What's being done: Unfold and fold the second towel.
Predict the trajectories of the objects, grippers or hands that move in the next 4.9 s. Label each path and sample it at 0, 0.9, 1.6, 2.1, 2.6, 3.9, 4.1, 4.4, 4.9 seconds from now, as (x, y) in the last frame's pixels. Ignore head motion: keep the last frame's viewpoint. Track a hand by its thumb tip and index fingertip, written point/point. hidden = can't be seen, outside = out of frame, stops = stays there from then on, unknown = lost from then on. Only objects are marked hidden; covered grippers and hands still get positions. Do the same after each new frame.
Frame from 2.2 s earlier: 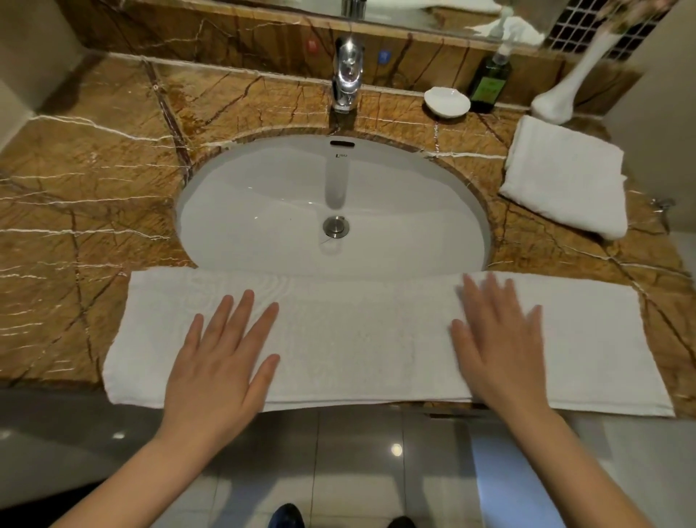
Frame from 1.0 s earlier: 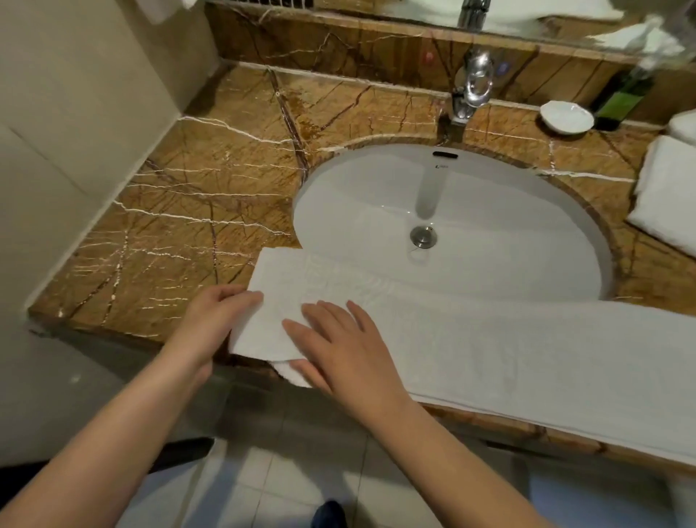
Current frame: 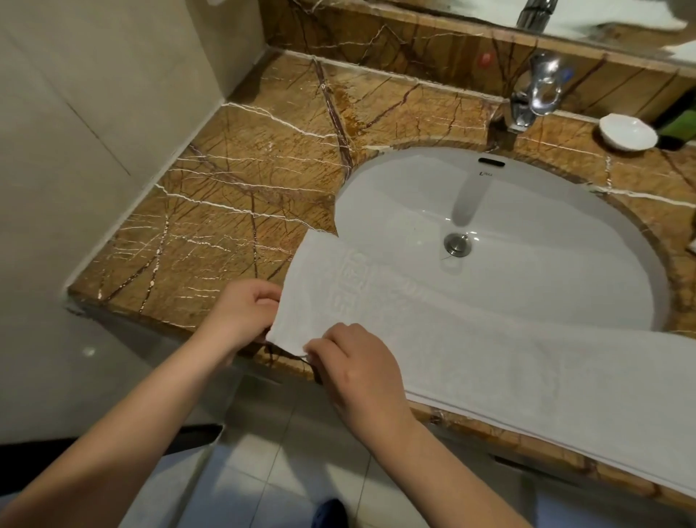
white embossed hand towel: (500, 370) (504, 372) (510, 378) (517, 374) (526, 381) (546, 383) (552, 385) (573, 393) (606, 396)
left hand: (289, 310)/(301, 303) (292, 297)/(295, 285) (361, 370)/(346, 373) (376, 390)/(357, 382) (508, 437)/(502, 430) outside outside outside (602, 370)/(574, 333)
right hand: (319, 363)/(314, 346) (347, 370)/(341, 348) (409, 395)/(408, 383) (449, 411)/(445, 396) (578, 446)/(581, 440) outside outside outside (693, 399)/(691, 350)

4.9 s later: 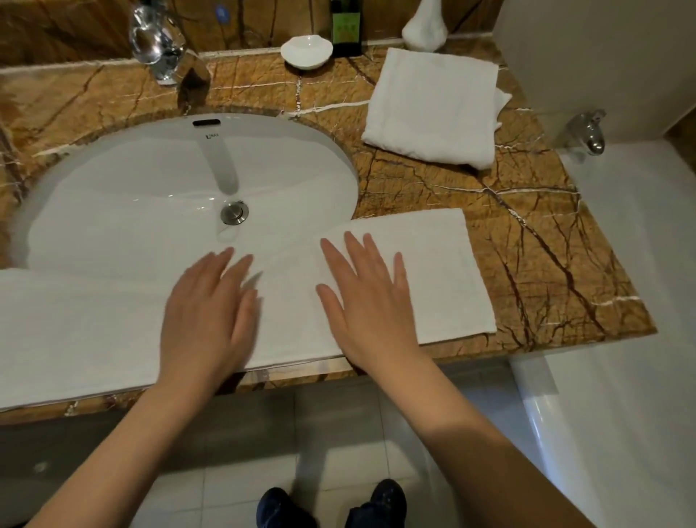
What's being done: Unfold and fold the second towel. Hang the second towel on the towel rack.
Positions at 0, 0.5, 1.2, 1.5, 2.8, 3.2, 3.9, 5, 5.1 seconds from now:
white embossed hand towel: (266, 310) (267, 321) (166, 338) (155, 338) (232, 325) (220, 325) (216, 319) outside outside
left hand: (252, 289)/(247, 263) (240, 301)/(240, 271) (52, 336)/(68, 295) (34, 343)/(45, 296) (234, 277)/(247, 269) (226, 281)/(182, 272) (227, 259)/(209, 260) unknown
right hand: (324, 281)/(330, 237) (352, 294)/(366, 250) (173, 331)/(192, 279) (156, 345)/(177, 298) (347, 317)/(343, 347) (245, 349)/(231, 397) (273, 356)/(262, 363) unknown

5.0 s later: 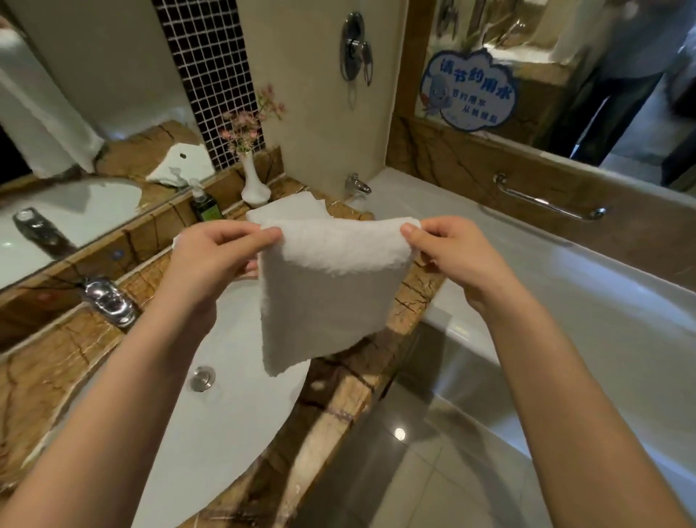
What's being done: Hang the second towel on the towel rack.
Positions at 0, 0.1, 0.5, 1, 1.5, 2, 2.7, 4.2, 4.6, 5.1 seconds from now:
white embossed hand towel: (329, 285) (326, 273) (280, 280) (29, 243) outside hidden hidden hidden hidden hidden
left hand: (279, 226)/(281, 226) (263, 204)/(268, 211) (168, 197)/(175, 211) outside unknown
right hand: (399, 220)/(407, 251) (391, 202)/(399, 230) (319, 160)/(320, 171) (81, 107)/(87, 103) outside unknown

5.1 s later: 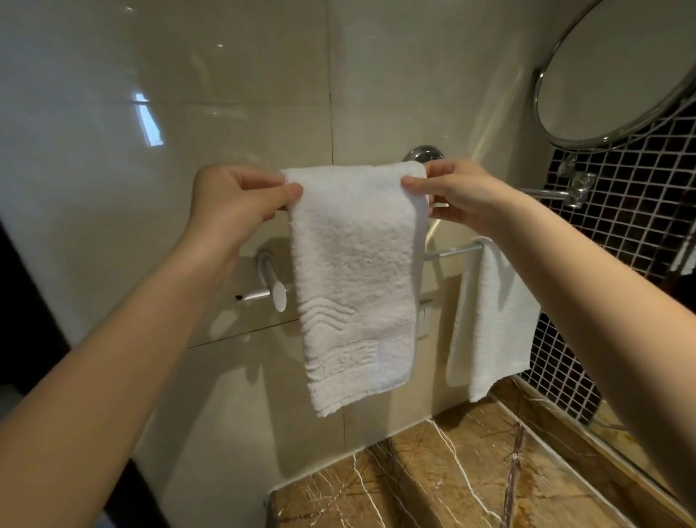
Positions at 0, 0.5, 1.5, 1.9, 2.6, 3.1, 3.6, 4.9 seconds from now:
white embossed hand towel: (357, 283) (356, 325) (347, 349) stops
left hand: (300, 184)/(291, 179) (302, 240)/(293, 236) (296, 286)/(280, 278) (290, 319)/(279, 316) (310, 317)/(310, 319) (309, 348)/(308, 351) (318, 381)/(316, 378) (325, 430)/(317, 426)
right hand: (398, 183)/(399, 186) (397, 231)/(397, 237) (385, 266)/(403, 265) (395, 290)/(404, 284) (393, 281)/(385, 291) (388, 325)/(379, 333) (384, 361)/(377, 359) (383, 419)/(379, 412)

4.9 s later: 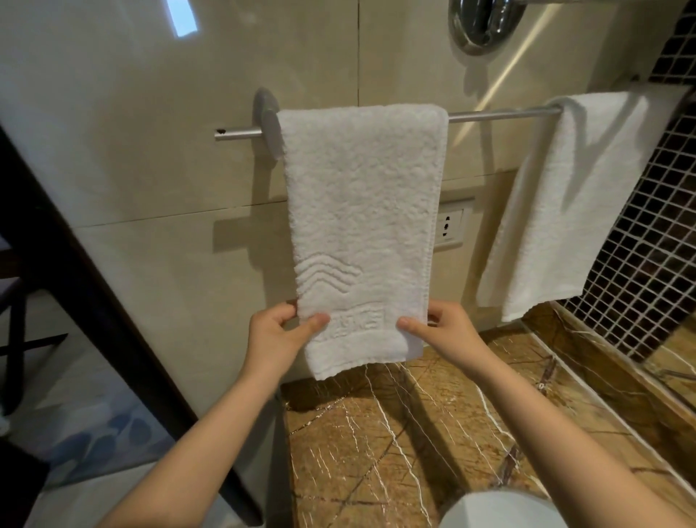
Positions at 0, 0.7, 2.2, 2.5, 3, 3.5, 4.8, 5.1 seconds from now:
white embossed hand towel: (362, 234) (362, 234) (358, 231) (363, 232) (361, 228) (360, 233) (371, 234) (393, 232)
left hand: (329, 317)/(322, 314) (340, 349)/(329, 333) (333, 360)/(327, 333) (331, 363)/(327, 349) (337, 369)/(318, 348) (287, 317)/(301, 297) (304, 142)/(315, 128) (339, 130)/(349, 119)
right hand: (398, 319)/(394, 311) (394, 326)/(388, 318) (396, 335)/(399, 330) (396, 336)/(398, 328) (336, 360)/(333, 360) (321, 365)/(320, 364) (341, 362)/(340, 356) (356, 357)/(356, 356)

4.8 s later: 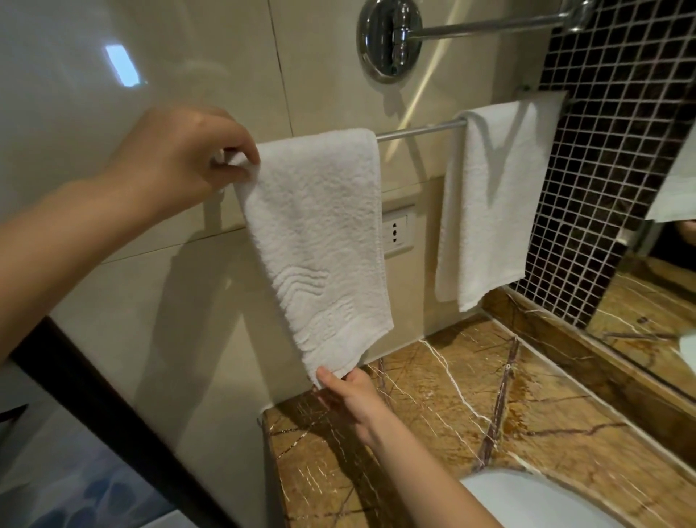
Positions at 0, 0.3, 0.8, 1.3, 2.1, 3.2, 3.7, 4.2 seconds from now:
white embossed hand towel: (323, 248) (342, 244) (374, 234) (404, 224) (412, 222) (387, 258) (387, 258) hidden
left hand: (243, 175)/(252, 161) (273, 161)/(282, 150) (319, 148)/(329, 139) (359, 141)/(368, 130) (380, 155)/(379, 139) (502, 165)/(483, 156) outside unknown
right hand: (313, 373)/(312, 369) (327, 367)/(328, 366) (356, 351)/(354, 357) (380, 335)/(380, 341) (432, 294)/(441, 313) (545, 164)/(590, 145) outside unknown

